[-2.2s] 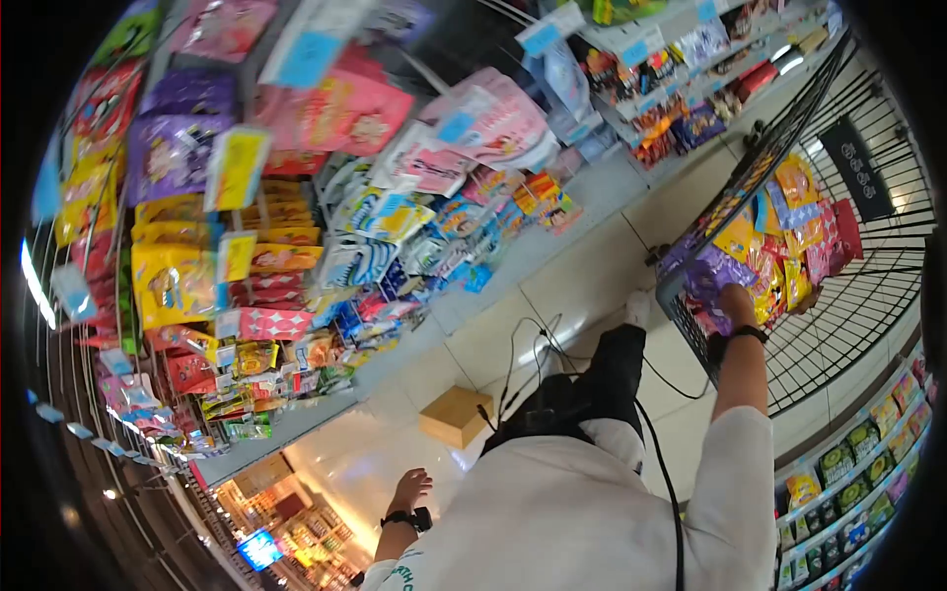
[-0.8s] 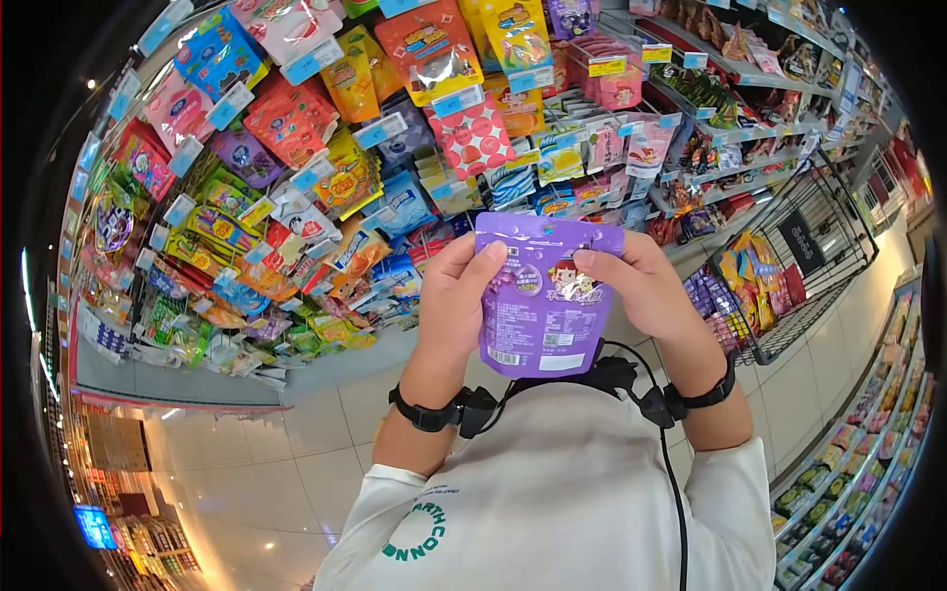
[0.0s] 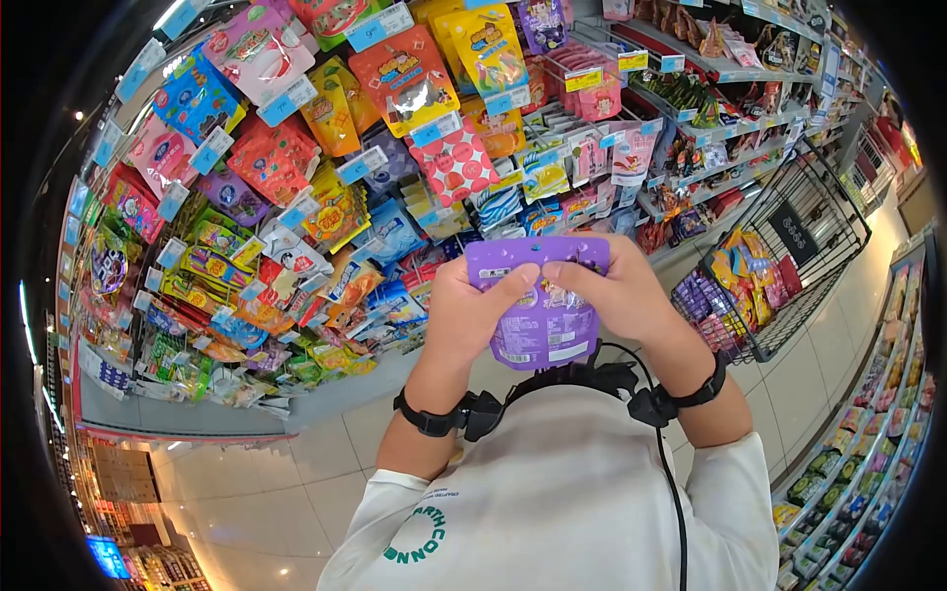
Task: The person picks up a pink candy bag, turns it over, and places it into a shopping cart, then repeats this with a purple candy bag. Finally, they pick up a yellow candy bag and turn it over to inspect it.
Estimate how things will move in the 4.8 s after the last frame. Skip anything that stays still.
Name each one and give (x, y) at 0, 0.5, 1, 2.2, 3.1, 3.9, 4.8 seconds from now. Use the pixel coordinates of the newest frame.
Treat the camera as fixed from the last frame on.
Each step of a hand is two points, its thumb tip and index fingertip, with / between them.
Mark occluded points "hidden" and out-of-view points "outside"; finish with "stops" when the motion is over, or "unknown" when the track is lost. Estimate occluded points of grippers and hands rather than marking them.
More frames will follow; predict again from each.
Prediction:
purple candy bag: (542, 303) (520, 309) (498, 310) (629, 200) (572, 65) (565, 39) (547, 22)
left hand: (523, 264)/(522, 257) (502, 288)/(498, 284) (487, 305)/(479, 301) (589, 84)/(604, 111) (484, 315)/(482, 315) (494, 321)/(496, 317) (516, 330)/(514, 325)
right hand: (552, 271)/(543, 270) (532, 289)/(535, 278) (520, 303)/(529, 288) (668, 152)/(641, 150) (634, 65)/(621, 68) (628, 46)/(612, 48) (653, 74)/(640, 71)

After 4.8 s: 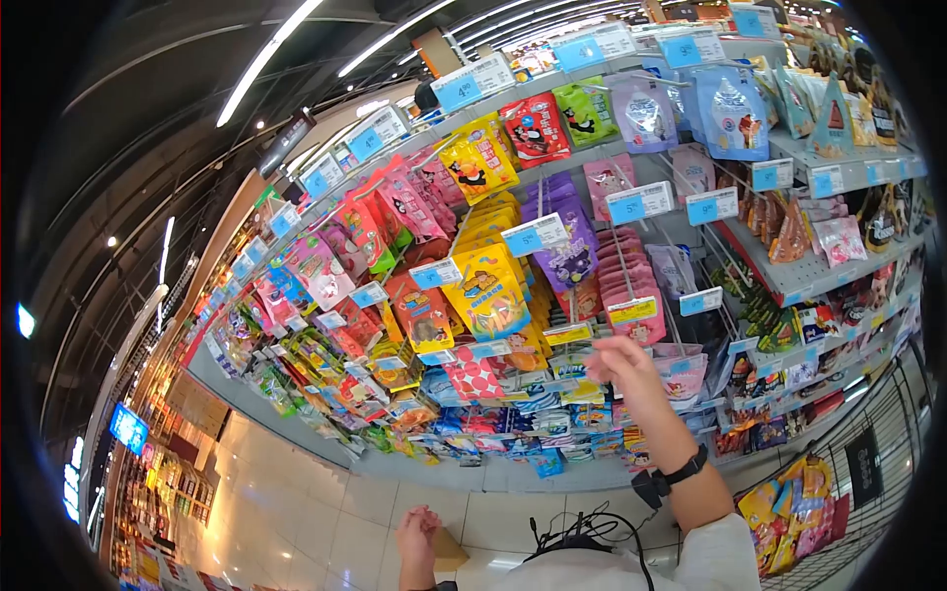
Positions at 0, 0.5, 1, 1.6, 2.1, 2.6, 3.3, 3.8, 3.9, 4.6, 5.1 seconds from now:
purple candy bag: hidden hidden hidden (737, 533) (739, 532) (733, 522) (736, 536) outside outside outside outside
left hand: (420, 513)/(425, 509) (466, 558)/(468, 555) (487, 565)/(489, 566) outside outside outside outside/(486, 588) outside outside outside outside
right hand: (609, 354)/(600, 345) (766, 523)/(766, 523) (714, 588)/outside (729, 564)/(730, 563) (746, 543)/(738, 545) (745, 526)/(737, 537) (736, 560)/(740, 549) outside outside outside outside

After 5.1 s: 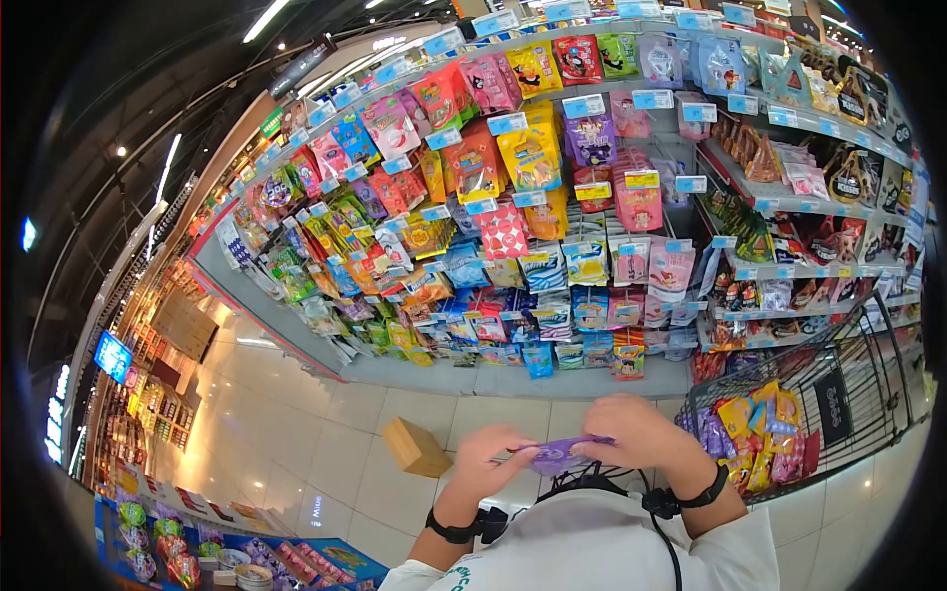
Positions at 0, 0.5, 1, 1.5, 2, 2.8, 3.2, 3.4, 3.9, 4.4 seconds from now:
purple candy bag: (561, 454) (616, 321) (715, 299) (715, 285) (652, 228) (595, 163) (597, 162) (596, 155) (590, 138) (589, 144)
left hand: (536, 451)/(531, 446) (611, 352)/(601, 351) (695, 322)/(679, 297) (712, 323)/(703, 313) (659, 258)/(649, 248) (589, 180)/(588, 173) (589, 178)/(588, 173) (582, 170)/(587, 166) (569, 155)/(579, 150) (572, 155)/(569, 150)
right hand: (583, 450)/(591, 440) (645, 393)/(636, 333) (726, 320)/(710, 321) (741, 318)/(729, 309) (723, 280)/(716, 274) (718, 261)/(716, 259) unknown

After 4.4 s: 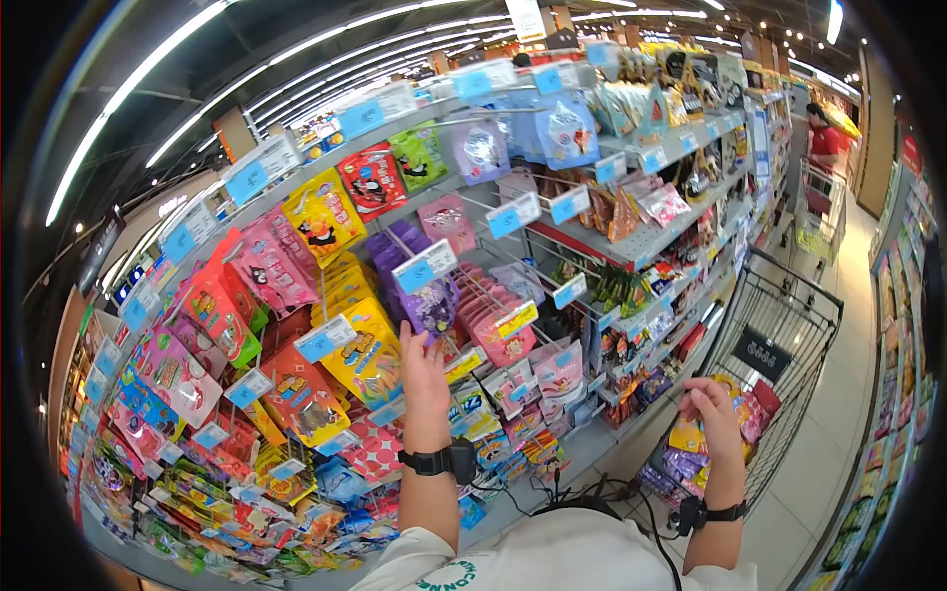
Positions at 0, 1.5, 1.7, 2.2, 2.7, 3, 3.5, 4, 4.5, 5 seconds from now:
pink candy bag: hidden (684, 493) (690, 495) (701, 482) (632, 558) outside outside outside stops
left hand: (423, 336)/(409, 322) outside outside outside outside/(489, 586) outside outside outside outside outside
right hand: (697, 390)/(686, 386) (686, 484)/(684, 480) (690, 496)/(693, 498) (699, 483)/(705, 478) (642, 557)/(645, 548) outside outside outside outside outside

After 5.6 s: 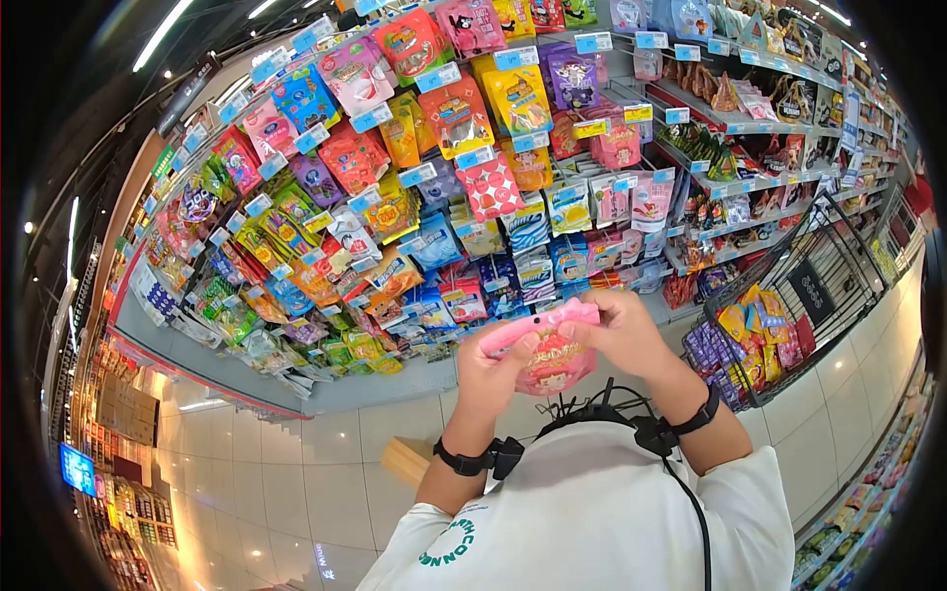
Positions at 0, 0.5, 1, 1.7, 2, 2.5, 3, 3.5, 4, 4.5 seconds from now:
pink candy bag: (546, 349) (546, 345) (547, 342) (563, 309) (631, 236) (651, 171) (632, 162) (631, 161) (626, 153) (623, 148)
left hand: (534, 339)/(535, 330) (516, 341)/(512, 343) (511, 330)/(512, 333) (517, 285)/(524, 283) (591, 281)/(587, 277) (550, 479)/(544, 479) (592, 486)/(584, 482) (598, 478)/(586, 483) (613, 486)/(600, 490) (608, 442)/(600, 443)
right hand: (564, 332)/(576, 332) (567, 327)/(567, 323) (577, 323)/(579, 322) (612, 315)/(612, 320) (665, 239)/(660, 242) (671, 174)/(667, 176) (653, 162)/(650, 165) (650, 162)/(648, 165) (646, 148)/(644, 150) (711, 183)/(709, 182)

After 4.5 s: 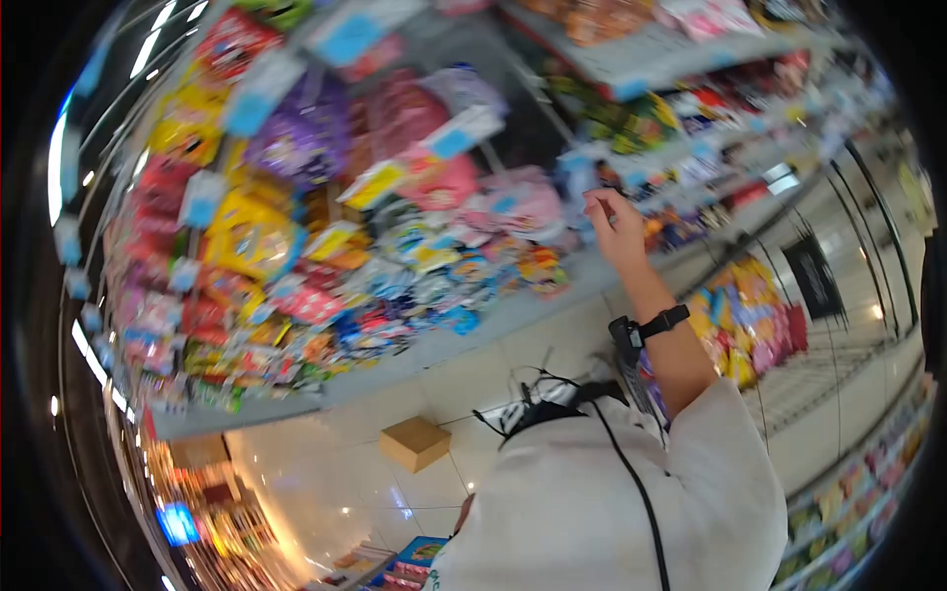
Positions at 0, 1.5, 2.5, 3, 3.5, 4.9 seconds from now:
yellow candy bag: hidden (696, 326) (360, 474) (320, 519) (338, 519) (373, 520)
left hand: (488, 498)/(488, 492) (459, 475)/(461, 473) (323, 530)/(312, 520) (285, 556)/(282, 546) (304, 558)/(296, 546) (347, 563)/(344, 558)
right hand: (594, 206)/(591, 201) (694, 322)/(690, 326) (314, 534)/(322, 533) (288, 558)/(284, 546) (304, 568)/(303, 559) (346, 573)/(348, 565)

